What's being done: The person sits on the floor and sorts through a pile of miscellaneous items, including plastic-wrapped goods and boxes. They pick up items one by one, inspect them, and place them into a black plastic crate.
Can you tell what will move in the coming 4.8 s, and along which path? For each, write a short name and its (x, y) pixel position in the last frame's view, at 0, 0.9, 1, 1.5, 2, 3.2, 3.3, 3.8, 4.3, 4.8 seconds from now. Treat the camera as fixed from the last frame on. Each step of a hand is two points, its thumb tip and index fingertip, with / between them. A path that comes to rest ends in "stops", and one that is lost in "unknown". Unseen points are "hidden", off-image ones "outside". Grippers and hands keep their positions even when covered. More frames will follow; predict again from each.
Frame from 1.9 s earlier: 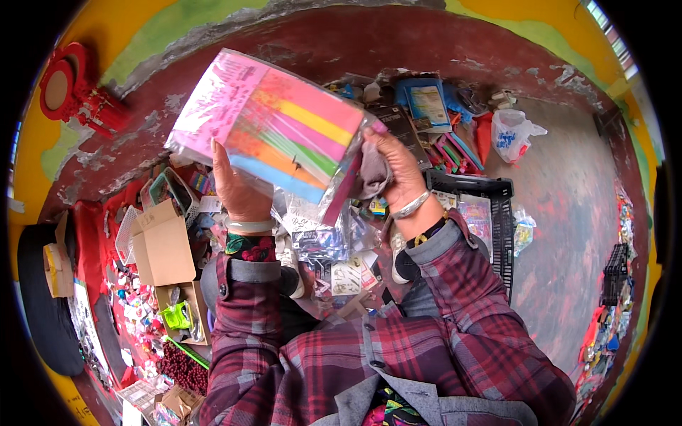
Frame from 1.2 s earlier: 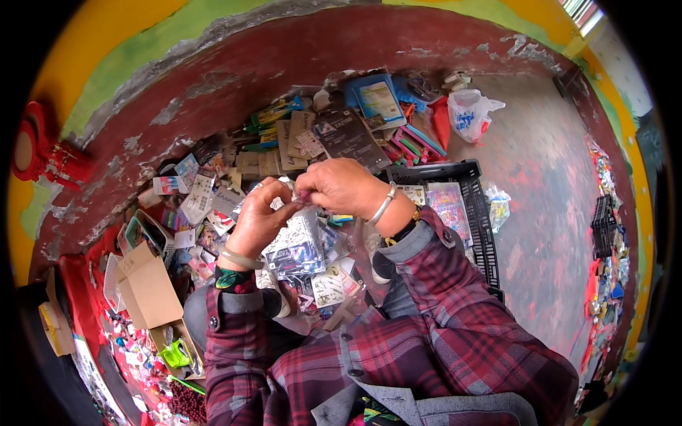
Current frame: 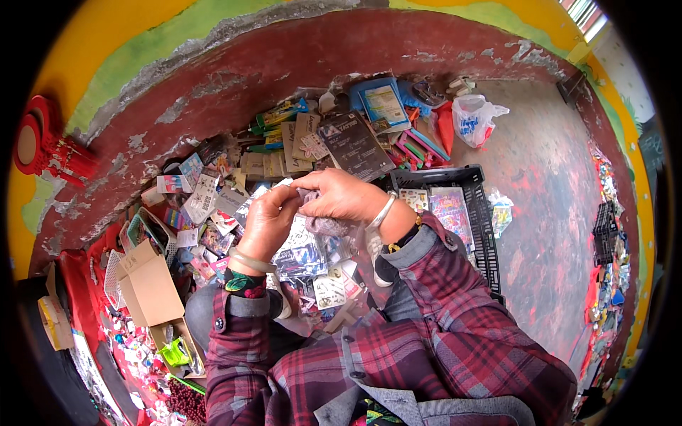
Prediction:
pink pack of colored paper strips: (303, 200) (292, 197) (290, 198) (286, 193) (268, 194) (287, 208) (292, 197) (292, 155) (309, 184) (307, 188)
gray wiping cloth: (325, 218) (319, 191) (321, 188) (352, 192) (362, 169) (347, 194) (353, 191) (308, 216) (307, 153) (330, 141)
left hand: (296, 201)/(294, 198) (266, 186)/(266, 187) (261, 185)/(261, 186) (236, 179)/(239, 179) (212, 175)/(218, 180) (214, 178)/(223, 174) (212, 175)/(218, 171) (261, 182)/(265, 154) (294, 201)/(297, 161) (293, 208)/(294, 163)
right hand: (305, 211)/(296, 194) (314, 198)/(318, 188) (316, 196)/(320, 185) (332, 182)/(335, 172) (354, 134)/(353, 131) (321, 166)/(317, 166) (324, 157)/(322, 160) (293, 211)/(279, 177) (300, 166)/(300, 136) (325, 143)/(316, 117)

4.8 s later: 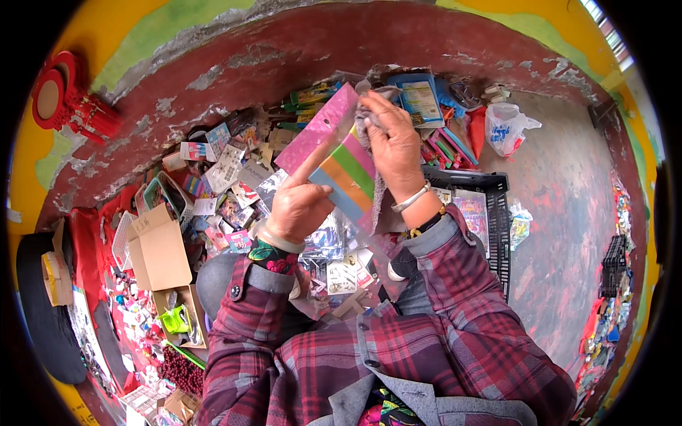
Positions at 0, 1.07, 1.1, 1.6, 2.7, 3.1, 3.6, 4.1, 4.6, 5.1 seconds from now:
pink pack of colored paper strips: (343, 168) (306, 163) (306, 163) (320, 183) (308, 177) (284, 176) (289, 177) (298, 117) (280, 122) (316, 137)
gray wiping cloth: (372, 126) (438, 126) (437, 126) (377, 163) (334, 174) (344, 170) (366, 169) (390, 174) (410, 146) (327, 152)
left hand: (326, 187)/(332, 142) (243, 173)/(258, 130) (243, 173)/(258, 131) (260, 185)/(285, 151) (290, 170)/(299, 157) (224, 154)/(229, 148) (203, 140)/(193, 128) (268, 156)/(295, 137) (265, 151)/(281, 136) (295, 154)/(325, 141)
right hand: (366, 126)/(361, 99) (474, 95)/(444, 80) (474, 94)/(442, 79) (383, 149)/(363, 120) (330, 183)/(322, 160) (343, 177)/(332, 158) (363, 172)/(355, 158) (379, 142)/(371, 129) (414, 110)/(403, 104) (318, 163)/(329, 121)

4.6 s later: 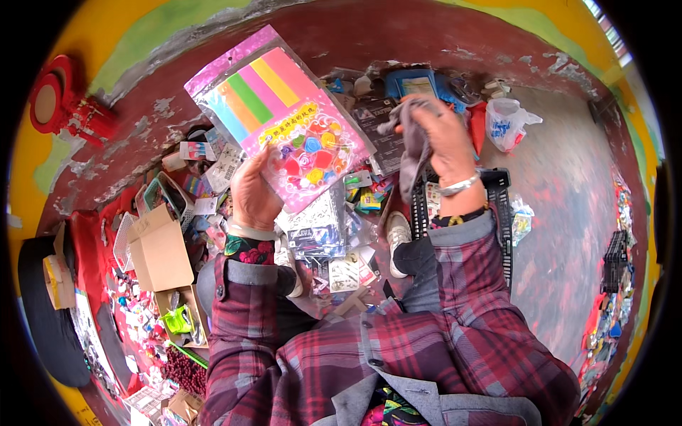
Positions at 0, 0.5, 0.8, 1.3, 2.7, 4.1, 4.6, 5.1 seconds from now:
pink pack of colored paper strips: (280, 119) (317, 133) (310, 119) (369, 154) (351, 121) (332, 184) (314, 165) (321, 171)
gray wiping cloth: (412, 142) (328, 149) (296, 170) (349, 124) hidden (326, 113) (378, 148) (396, 105)
left hand: (265, 149)/(281, 133) (296, 151)/(326, 137) (259, 151)/(305, 131) (361, 211)/(370, 181) (358, 189)/(341, 134) (315, 181)/(314, 138) (279, 176)/(282, 123) (274, 147)/(289, 134)
right hand: (417, 105)/(405, 99) (319, 160)/(330, 117) (301, 198)/(293, 152) (346, 145)/(349, 100) (393, 106)/(390, 97) (346, 153)/(322, 119) (392, 138)/(372, 115) (427, 85)/(417, 64)

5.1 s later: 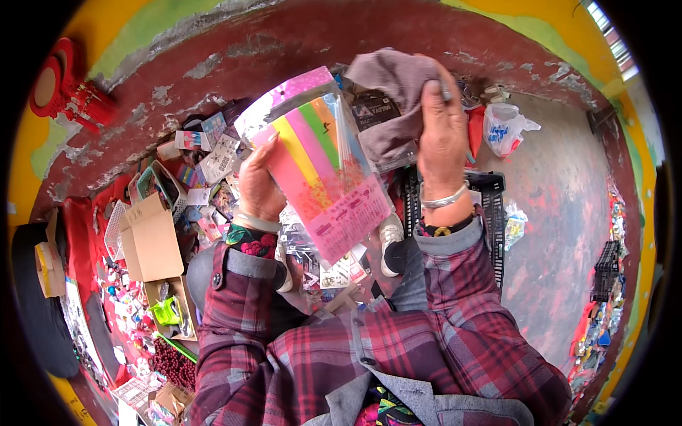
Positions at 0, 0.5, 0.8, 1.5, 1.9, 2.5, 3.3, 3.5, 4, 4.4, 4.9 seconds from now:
pink pack of colored paper strips: (317, 165) (290, 126) (224, 130) (278, 140) (329, 112) (509, 269) (435, 209) stops
gray wiping cloth: (396, 101) (283, 157) (262, 215) (351, 211) (334, 225) (277, 230) (304, 237) (318, 259) (313, 265) stops
large black tattoo sticker pack: (375, 115) (375, 115) (375, 115) (375, 115) (375, 115) (375, 115) (375, 115) (375, 115) (383, 127) (387, 129) (398, 121)
left hand: (270, 138)/(286, 126) (232, 131)/(266, 114) (153, 150)/(170, 126) (182, 137)/(220, 109) (322, 199)/(327, 182) (262, 224)/(271, 204) (297, 242)/(308, 224) (300, 265)/(310, 254) (298, 278)/(299, 274) stops
right hand: (430, 83)/(420, 62) (287, 198)/(267, 168) (293, 226)/(274, 221) (338, 148)/(313, 138) (388, 157)/(361, 141) (503, 283)/(503, 276) (433, 252)/(433, 249) (429, 215)/(426, 217) (393, 155)/(390, 159) (404, 152)/(402, 153) (427, 147)/(427, 144)

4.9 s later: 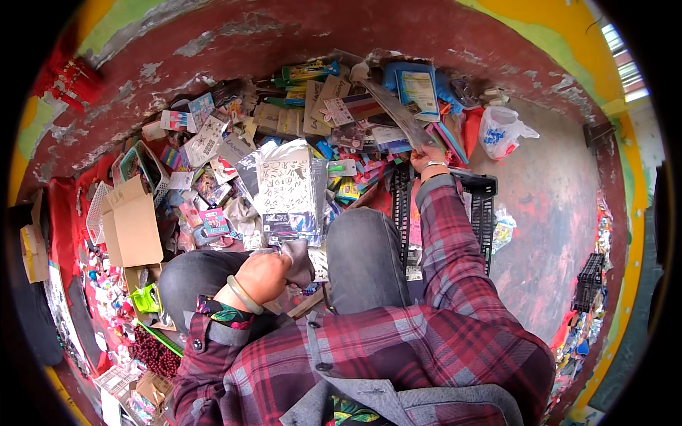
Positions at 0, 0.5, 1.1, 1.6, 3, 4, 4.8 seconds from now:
gray wiping cloth: (296, 262) (298, 264) (298, 260) (300, 261) (307, 261) (291, 219) (273, 237)
large black tattoo sticker pack: (397, 115) (356, 109) (275, 195) stops
white printed sticker card with blue edge: (388, 136) (391, 140) (394, 145) (402, 151) (333, 140) stops
left hand: (280, 276)/(282, 270) (280, 278)/(282, 272) (279, 274)/(281, 270) (282, 274)/(284, 269) (291, 273)/(296, 265) (267, 200)/(268, 182) (253, 210)/(267, 211)
right hand: (424, 144)/(423, 141) (393, 149)/(391, 136) (397, 153)/(388, 155) (413, 161)/(412, 156) (366, 173)/(359, 163) (287, 225)/(281, 215) (389, 133)/(387, 136)

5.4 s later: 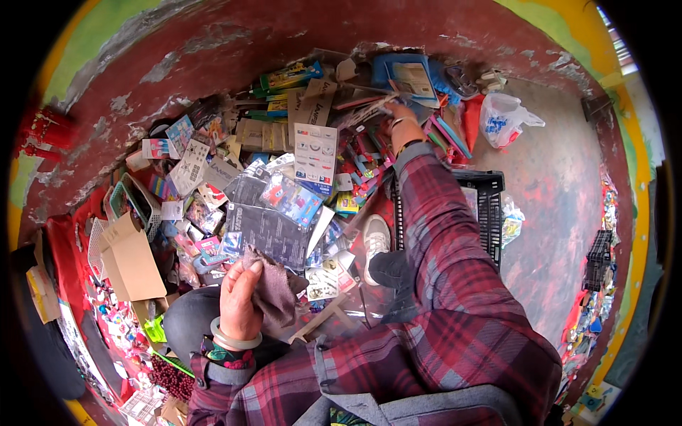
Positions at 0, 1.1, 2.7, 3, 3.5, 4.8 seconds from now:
gray wiping cloth: (274, 290) (277, 297) (243, 268) (252, 262) (229, 271) (286, 251)
dark plastic-wrapped tattoo sheet: (364, 110) (324, 108) (260, 254) (290, 274) (299, 242) (222, 227)
left hand: (253, 265)/(264, 262) (267, 264)/(275, 234) (236, 276)/(247, 239) (277, 296)/(279, 245) (285, 276)/(287, 251) (181, 257)/(209, 227)
right hand: (386, 100)/(390, 103) (372, 142)/(360, 126) (271, 293)/(244, 258) (261, 257)/(237, 228) (249, 304)/(218, 287) (259, 309)/(224, 295)

